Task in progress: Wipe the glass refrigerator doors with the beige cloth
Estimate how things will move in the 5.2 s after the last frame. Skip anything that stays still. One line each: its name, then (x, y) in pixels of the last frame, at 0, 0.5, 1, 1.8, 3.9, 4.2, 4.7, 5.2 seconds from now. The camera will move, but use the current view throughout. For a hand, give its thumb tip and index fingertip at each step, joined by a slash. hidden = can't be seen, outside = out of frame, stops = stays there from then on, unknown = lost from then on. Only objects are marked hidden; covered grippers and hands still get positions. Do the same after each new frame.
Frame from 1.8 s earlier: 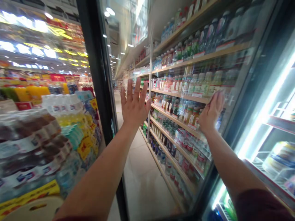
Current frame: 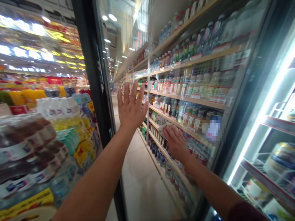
beige cloth: (166, 128) (188, 129) (225, 117) (182, 79) (129, 94) (137, 77) (138, 73) (165, 112)
left hand: (148, 102)/(145, 86) (149, 102)/(145, 85) (147, 102)/(144, 86) (147, 102)/(144, 87) (130, 111)/(118, 95) (134, 146)/(128, 135) (135, 149)/(127, 138) (138, 149)/(128, 138)
right hand: (171, 138)/(164, 128) (189, 138)/(190, 128) (212, 129)/(221, 118) (180, 95)/(179, 79) (142, 108)/(128, 98) (147, 96)/(133, 82) (147, 92)/(132, 79) (172, 128)/(164, 117)

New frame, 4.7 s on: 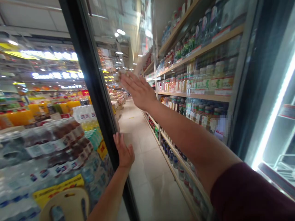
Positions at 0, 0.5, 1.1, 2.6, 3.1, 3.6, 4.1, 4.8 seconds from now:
beige cloth: (122, 77) (152, 109) (209, 137) (152, 142) (126, 131) (126, 137) (115, 123) (145, 121)
left hand: (130, 144)/(122, 134) (134, 144)/(125, 134) (134, 144)/(126, 134) (133, 145)/(125, 135) (128, 145)/(122, 135) (135, 143)/(133, 135) (133, 133)/(124, 121) (153, 132)/(152, 118)
right hand: (133, 93)/(118, 83) (161, 124)/(151, 114) (204, 146)/(205, 132) (157, 150)/(151, 141) (127, 146)/(122, 134) (173, 151)/(172, 143) (177, 156)/(174, 147) (177, 156)/(174, 147)

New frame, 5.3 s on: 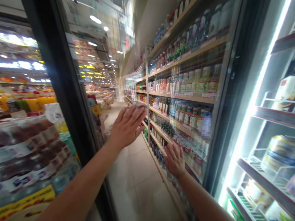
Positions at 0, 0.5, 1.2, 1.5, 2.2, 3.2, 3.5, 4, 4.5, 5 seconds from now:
beige cloth: (136, 109) (111, 73) (143, 86) (115, 57) (156, 95) (144, 67) (170, 96) (182, 98) (140, 101) (143, 123)
left hand: (143, 124)/(145, 111) (126, 95)/(123, 75) (148, 106)/(151, 88) (133, 83)/(129, 63) (158, 114)/(164, 99) (151, 90)/(154, 75) (168, 111)/(176, 99) (178, 115)/(187, 104) (147, 116)/(148, 103) (151, 134)/(150, 122)
right hand: (166, 156)/(163, 147) (165, 156)/(164, 146) (165, 155)/(163, 146) (165, 154)/(163, 147) (165, 153)/(162, 145) (164, 150)/(162, 142) (163, 150)/(161, 142) (163, 149)/(161, 141) (168, 144)/(165, 135) (176, 127)/(181, 116)

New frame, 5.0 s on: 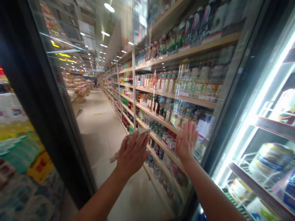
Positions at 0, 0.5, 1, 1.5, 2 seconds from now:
beige cloth: (138, 135) (143, 132) (116, 123) (120, 120) (144, 130)
left hand: (150, 149)/(150, 136) (156, 147)/(154, 133) (137, 137)/(128, 124) (141, 137)/(131, 122) (154, 144)/(149, 128)

